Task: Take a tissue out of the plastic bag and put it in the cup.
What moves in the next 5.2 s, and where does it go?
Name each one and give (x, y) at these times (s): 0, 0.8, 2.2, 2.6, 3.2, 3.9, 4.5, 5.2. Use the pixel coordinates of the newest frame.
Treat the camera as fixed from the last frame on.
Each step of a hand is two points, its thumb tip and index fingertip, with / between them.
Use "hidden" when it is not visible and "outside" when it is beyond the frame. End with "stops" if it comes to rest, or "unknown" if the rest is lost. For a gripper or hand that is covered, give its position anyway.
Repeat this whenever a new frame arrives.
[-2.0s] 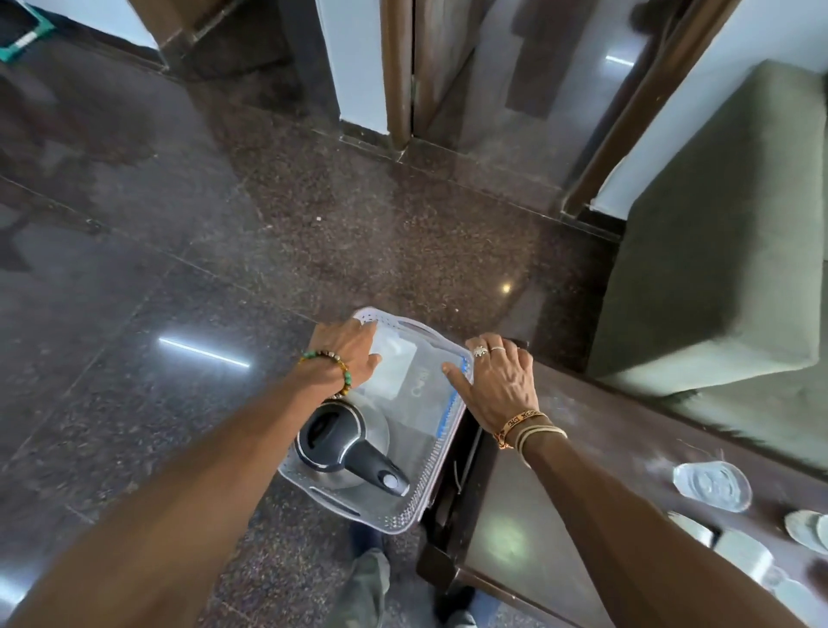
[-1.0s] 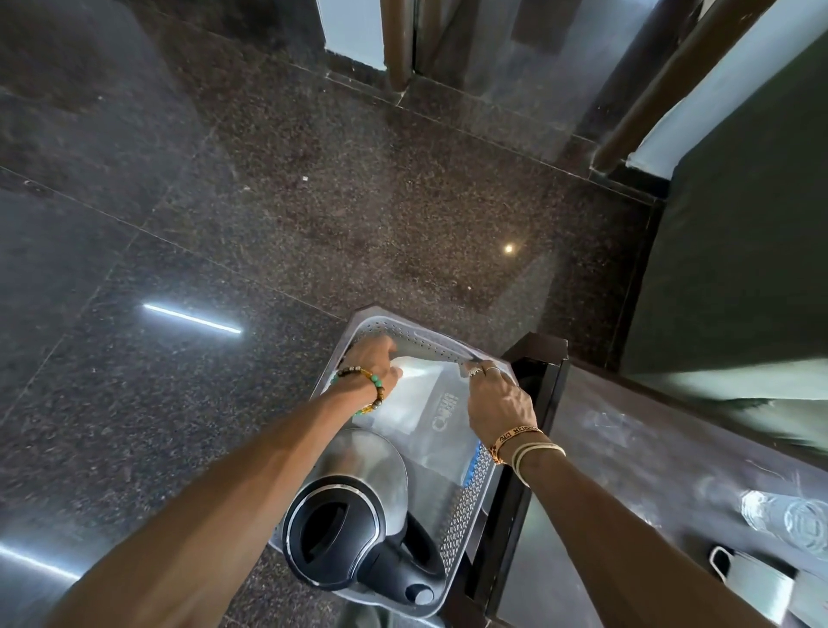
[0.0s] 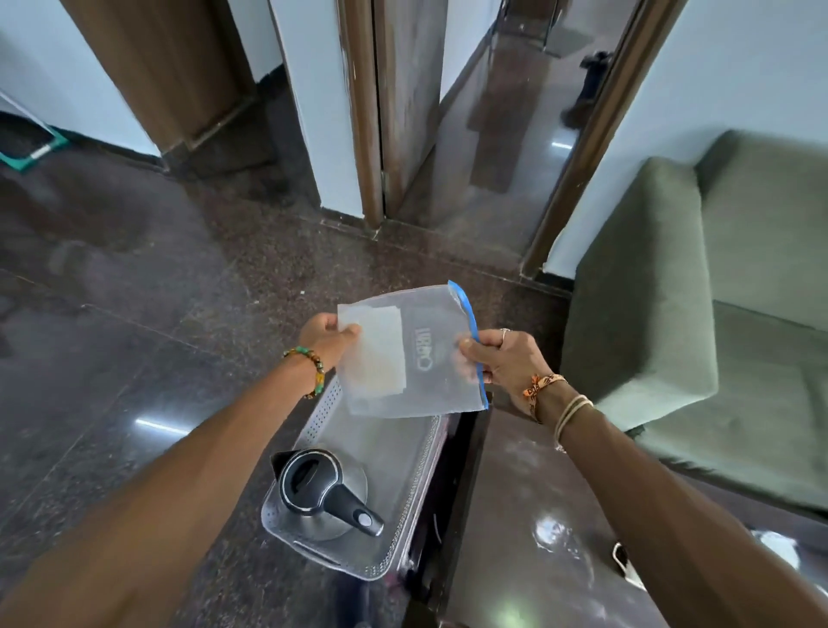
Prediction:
clear plastic zip bag with blue seal: (410, 352) (536, 414) (531, 401) (511, 409) (499, 421) (444, 410) (372, 391) (362, 407)
white folded tissue: (375, 351) (506, 440) (482, 392) (466, 403) (456, 417) (417, 403) (481, 386) (395, 433)
left hand: (359, 329)/(350, 327) (515, 361)/(506, 365) (468, 361)/(468, 358) (457, 379)/(464, 370) (463, 389)/(470, 381) (396, 379)/(409, 382) (337, 365)/(339, 374) (349, 396)/(337, 390)
right hand: (459, 343)/(457, 346) (567, 372)/(557, 384) (595, 361)/(559, 374) unknown

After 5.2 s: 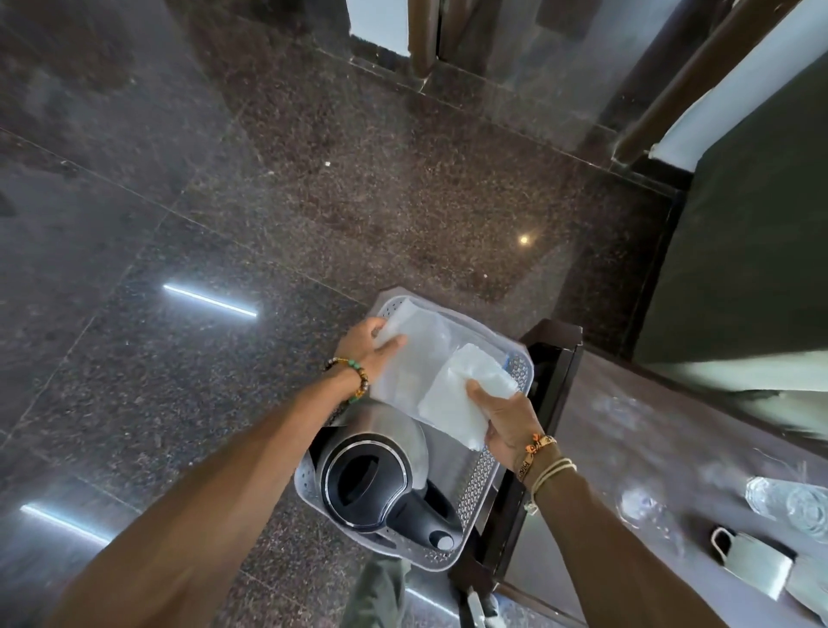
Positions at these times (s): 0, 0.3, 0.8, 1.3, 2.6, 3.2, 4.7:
clear plastic zip bag with blue seal: (420, 352) (427, 351) (426, 364) (450, 401) (450, 401) (450, 401) hidden
white folded tissue: (466, 394) (460, 387) (469, 387) (509, 383) hidden hidden outside
left hand: (405, 338)/(386, 325) (406, 369)/(398, 312) (402, 368)/(395, 363) (503, 364)/(475, 352) unknown
right hand: (464, 387)/(465, 380) (459, 382)/(462, 379) (464, 380)/(473, 382) (511, 377)/(504, 361) unknown

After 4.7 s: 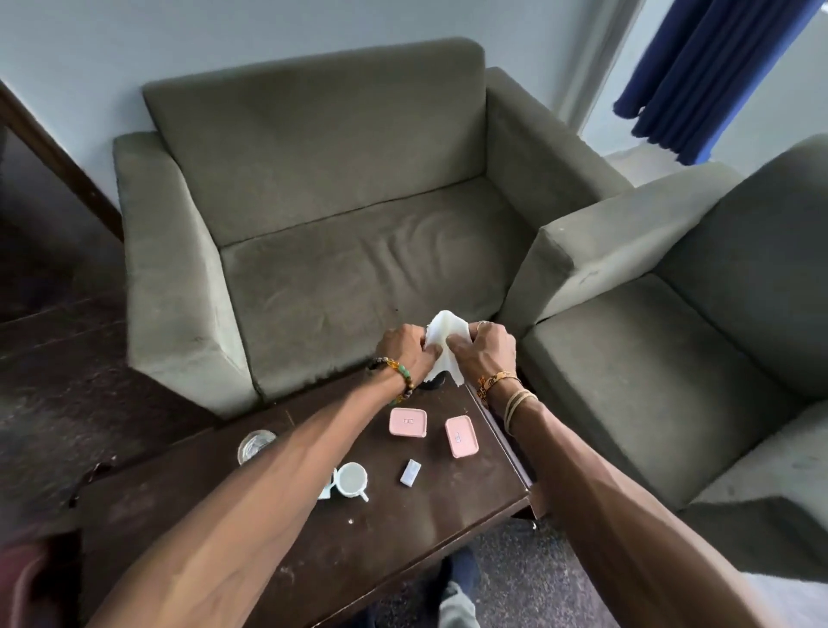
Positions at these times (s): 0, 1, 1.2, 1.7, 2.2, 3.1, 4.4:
white folded tissue: (446, 339) (434, 339) (433, 343) (431, 351) (431, 352) (431, 354) (429, 363)
left hand: (439, 346)/(424, 360) (427, 344)/(423, 353) (425, 349)/(423, 355) (423, 353)/(419, 364) (424, 354)/(420, 353) (420, 361)/(417, 349) (326, 381)/(281, 320)
right hand: (459, 341)/(467, 358) (440, 340)/(438, 344) (438, 344)/(437, 348) (439, 349)/(439, 351) (441, 352)/(439, 354) (443, 359)/(446, 350) (433, 390)/(477, 288)

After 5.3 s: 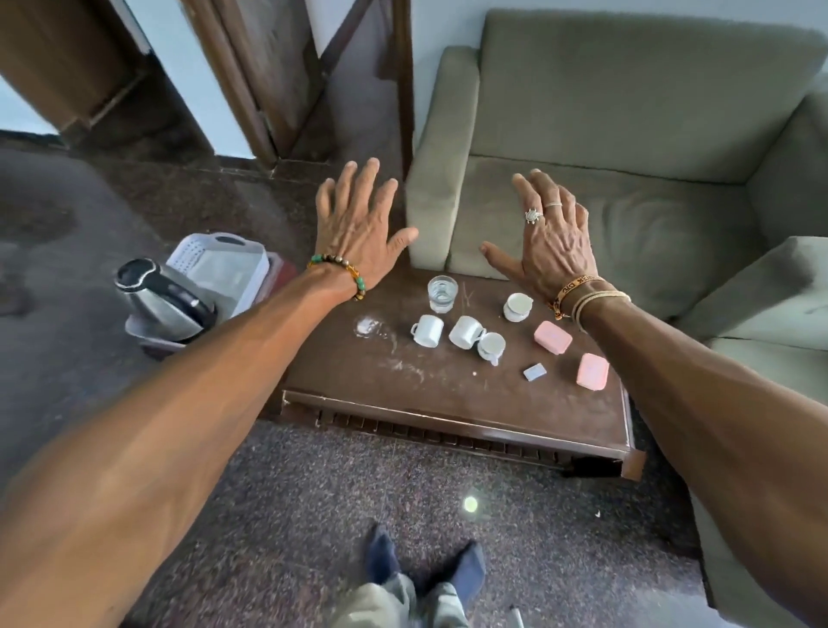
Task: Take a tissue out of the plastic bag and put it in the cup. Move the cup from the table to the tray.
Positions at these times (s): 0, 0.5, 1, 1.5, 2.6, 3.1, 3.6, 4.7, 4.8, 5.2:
small white teacup: (492, 346) (492, 346) (492, 346) (492, 346) (492, 346) (492, 346) (492, 346) (488, 269) (473, 241) (362, 219)
left hand: (409, 230)/(385, 182) (304, 229)/(274, 191) (295, 230)/(269, 194) (410, 213)/(390, 172) (478, 294)/(475, 270) (485, 326)/(481, 318) (481, 358)/(471, 351) (479, 268)/(478, 268) (465, 245)/(462, 243) (353, 223)/(352, 221)
right hand: (485, 247)/(521, 181) (372, 248)/(400, 184) (364, 243)/(391, 185) (484, 226)/(526, 169) (512, 294)/(547, 270) (504, 322)/(530, 303) (505, 332)/(501, 337) (499, 260)/(501, 264) (485, 230)/(489, 237) (373, 208)/(377, 215)

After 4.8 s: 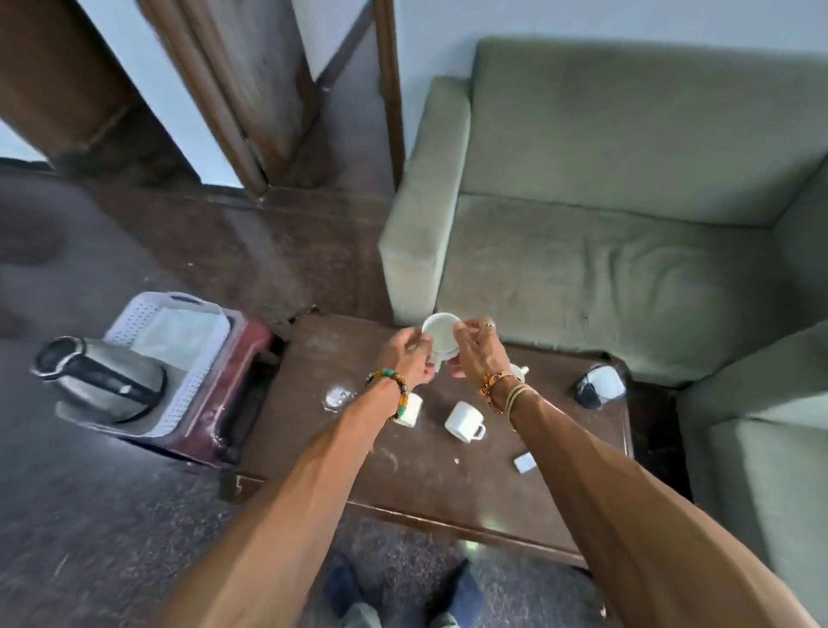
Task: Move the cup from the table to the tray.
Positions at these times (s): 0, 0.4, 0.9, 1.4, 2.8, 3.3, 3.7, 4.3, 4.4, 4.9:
small white teacup: (442, 335) (292, 325) (66, 356) (64, 345) (120, 300) (139, 314) (121, 309) (120, 319) stops
left hand: (432, 340)/(430, 333) (277, 332)/(280, 324) (41, 366)/(46, 356) (36, 353)/(45, 347) (106, 304)/(110, 296) (127, 313)/(135, 313) (105, 306)/(113, 310) (41, 221)/(43, 211) (42, 200)/(46, 188) (72, 185)/(79, 154)
right hand: (456, 324)/(462, 332) (302, 313)/(311, 318) (75, 339)/(93, 336) (68, 329)/(78, 329) (134, 293)/(137, 296) (152, 306)/(154, 305) (132, 300)/(151, 302) (48, 227)/(92, 196) (46, 212)/(94, 180) (71, 221)/(138, 176)

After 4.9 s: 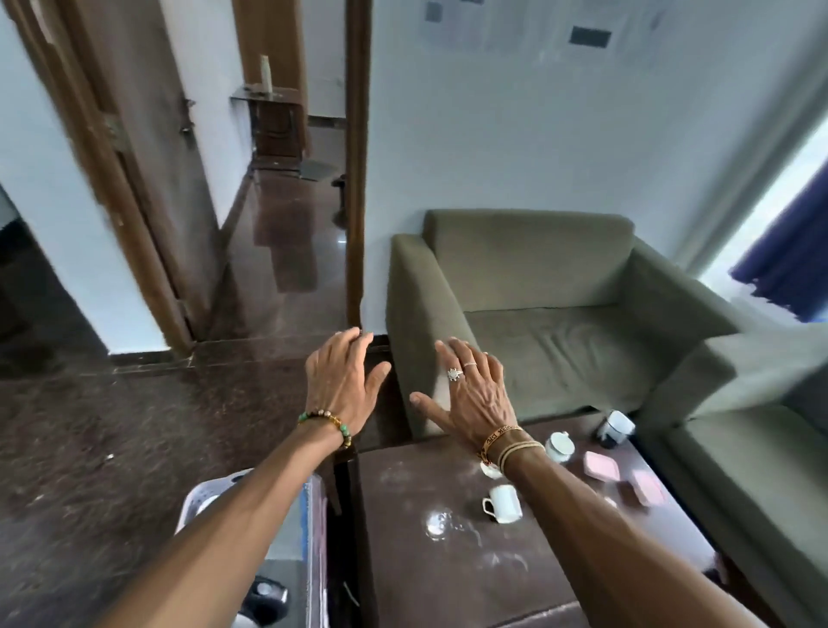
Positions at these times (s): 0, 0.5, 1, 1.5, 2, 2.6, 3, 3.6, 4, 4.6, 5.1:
small white teacup: (559, 447) (559, 447) (559, 447) (559, 447) (559, 447) (559, 447) (559, 447) (559, 447) (559, 447) (573, 442) (595, 360)
left hand: (384, 364)/(366, 338) (636, 442)/(614, 395) (778, 536)/(763, 492) outside outside (748, 503)/(736, 485) (680, 427)/(672, 416) (591, 450)/(579, 436) (566, 458)/(550, 437) (574, 448)/(565, 431) (608, 372)/(590, 351)
right hand: (413, 391)/(440, 347) (696, 494)/(745, 446) outside outside outside (779, 519)/(801, 508) (709, 446)/(725, 432) (608, 463)/(612, 442) (576, 456)/(579, 439) (578, 448)/(578, 437) (604, 373)/(598, 356)

